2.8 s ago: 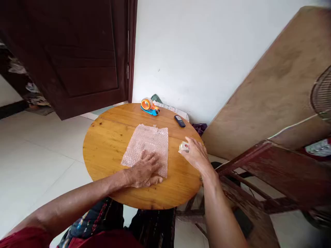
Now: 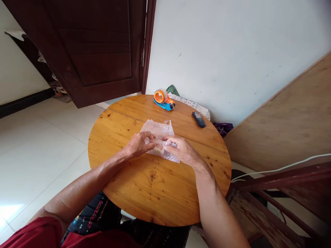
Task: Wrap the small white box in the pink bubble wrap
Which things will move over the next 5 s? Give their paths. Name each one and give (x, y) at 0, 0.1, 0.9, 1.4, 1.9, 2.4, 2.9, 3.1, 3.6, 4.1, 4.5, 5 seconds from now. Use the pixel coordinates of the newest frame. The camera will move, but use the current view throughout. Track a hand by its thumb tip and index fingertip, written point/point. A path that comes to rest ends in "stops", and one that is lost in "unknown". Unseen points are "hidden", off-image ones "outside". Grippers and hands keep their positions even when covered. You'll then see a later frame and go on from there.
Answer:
pink bubble wrap sheet: (159, 140) (159, 140) (161, 142) (162, 143) (162, 143) (160, 139) (153, 137) (152, 137) (151, 137) (157, 138) (164, 144) (168, 145)
left hand: (156, 144)/(151, 144) (156, 144)/(151, 144) (155, 146)/(155, 143) (153, 146)/(157, 142) (154, 146)/(157, 142) (152, 144)/(156, 140) (138, 142)/(137, 134) (139, 144)/(135, 139) (140, 142)/(137, 135) (151, 145)/(151, 145) (154, 150)/(158, 153) (158, 151)/(161, 149)
right hand: (164, 147)/(165, 150) (165, 147)/(166, 150) (166, 147)/(169, 151) (167, 147)/(173, 151) (170, 146)/(174, 149) (158, 151)/(156, 152) (153, 152)/(151, 149) (154, 151)/(151, 148) (154, 150)/(153, 150) (154, 151)/(150, 136) (167, 152)/(163, 135) (175, 151)/(175, 148)

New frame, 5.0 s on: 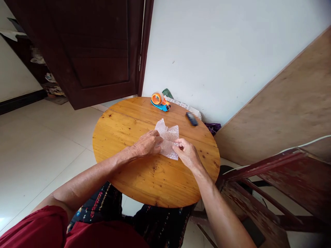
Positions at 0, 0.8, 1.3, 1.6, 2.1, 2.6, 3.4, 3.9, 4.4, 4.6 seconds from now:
left hand: (158, 146)/(160, 145) (160, 148)/(164, 147) (162, 148)/(162, 148) (161, 148)/(162, 148) (160, 148)/(162, 148) (161, 148)/(164, 148) (159, 146)/(167, 133) (159, 145)/(163, 132) stops
right hand: (173, 146)/(173, 143) (171, 149)/(172, 147) (178, 151)/(181, 149) (173, 150)/(181, 143) (171, 148)/(178, 139) (166, 145)/(170, 137) (163, 144)/(165, 134) (161, 149)/(160, 135) (164, 150)/(162, 132) (171, 140)/(174, 135)

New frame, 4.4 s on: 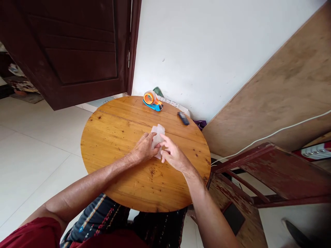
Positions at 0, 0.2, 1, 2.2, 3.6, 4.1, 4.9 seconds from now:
pink bubble wrap sheet: (158, 140) (158, 140) (160, 136) (157, 148) (156, 141) stops
left hand: (158, 147)/(156, 134) (157, 150)/(158, 136) (155, 151)/(163, 146) (157, 150)/(157, 136) (154, 145)/(153, 138) (155, 146)/(151, 130) (156, 146)/(153, 129)
right hand: (161, 152)/(157, 134) (167, 142)/(169, 135) (159, 138)/(162, 139) (163, 149)/(159, 148) (157, 141)/(154, 140) (166, 137)/(165, 137) (157, 143)/(156, 135)

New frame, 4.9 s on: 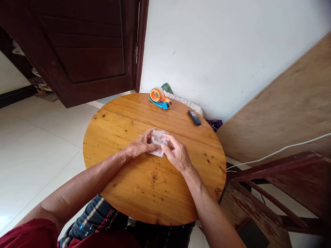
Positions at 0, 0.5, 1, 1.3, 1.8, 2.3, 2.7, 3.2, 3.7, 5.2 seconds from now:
left hand: (159, 148)/(157, 129) (158, 149)/(156, 128) (159, 149)/(158, 130) (159, 148)/(160, 132) (158, 145)/(158, 133) (156, 141)/(156, 131) (159, 145)/(156, 131) (161, 147)/(158, 131) (162, 147)/(160, 132) (152, 139)/(155, 133)
right hand: (160, 145)/(160, 136) (164, 140)/(163, 140) (162, 140)/(162, 142) (162, 141)/(162, 143) (163, 142)/(159, 144) (159, 151)/(157, 148) (160, 151)/(158, 146) (160, 152)/(159, 146) (160, 152)/(159, 146) (165, 149)/(165, 138)

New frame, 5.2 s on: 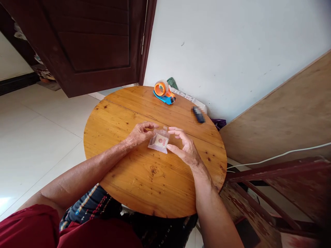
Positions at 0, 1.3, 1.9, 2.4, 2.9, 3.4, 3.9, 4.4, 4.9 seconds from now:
left hand: (155, 133)/(158, 128) (161, 143)/(160, 140) (160, 143)/(158, 130) (162, 143)/(160, 126) (161, 142)/(161, 125) (161, 142)/(161, 129) (159, 142)/(161, 128) (158, 140)/(162, 126) (159, 143)/(164, 124)
right hand: (167, 145)/(168, 133) (164, 139)/(160, 141) (165, 147)/(163, 140) (164, 148)/(159, 132) (164, 148)/(160, 130) (165, 147)/(160, 134) (165, 148)/(162, 140) (166, 147)/(162, 142) (165, 147)/(160, 140)

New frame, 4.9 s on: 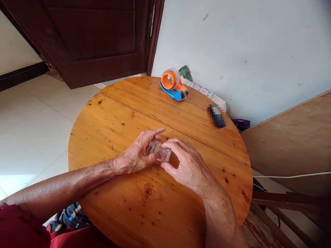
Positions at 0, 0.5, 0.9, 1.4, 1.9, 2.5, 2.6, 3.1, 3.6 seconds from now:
left hand: (158, 154)/(166, 130) (158, 154)/(166, 128) (159, 153)/(167, 131) (160, 152)/(166, 131) (152, 145)/(159, 126) (147, 138)/(152, 125) stops
right hand: (165, 159)/(159, 150) (166, 157)/(161, 151) (163, 159)/(163, 148) (166, 158)/(163, 152) (164, 160)/(164, 150) (162, 163)/(161, 136) (159, 163)/(159, 134) (160, 153)/(161, 129) (175, 148)/(172, 140)

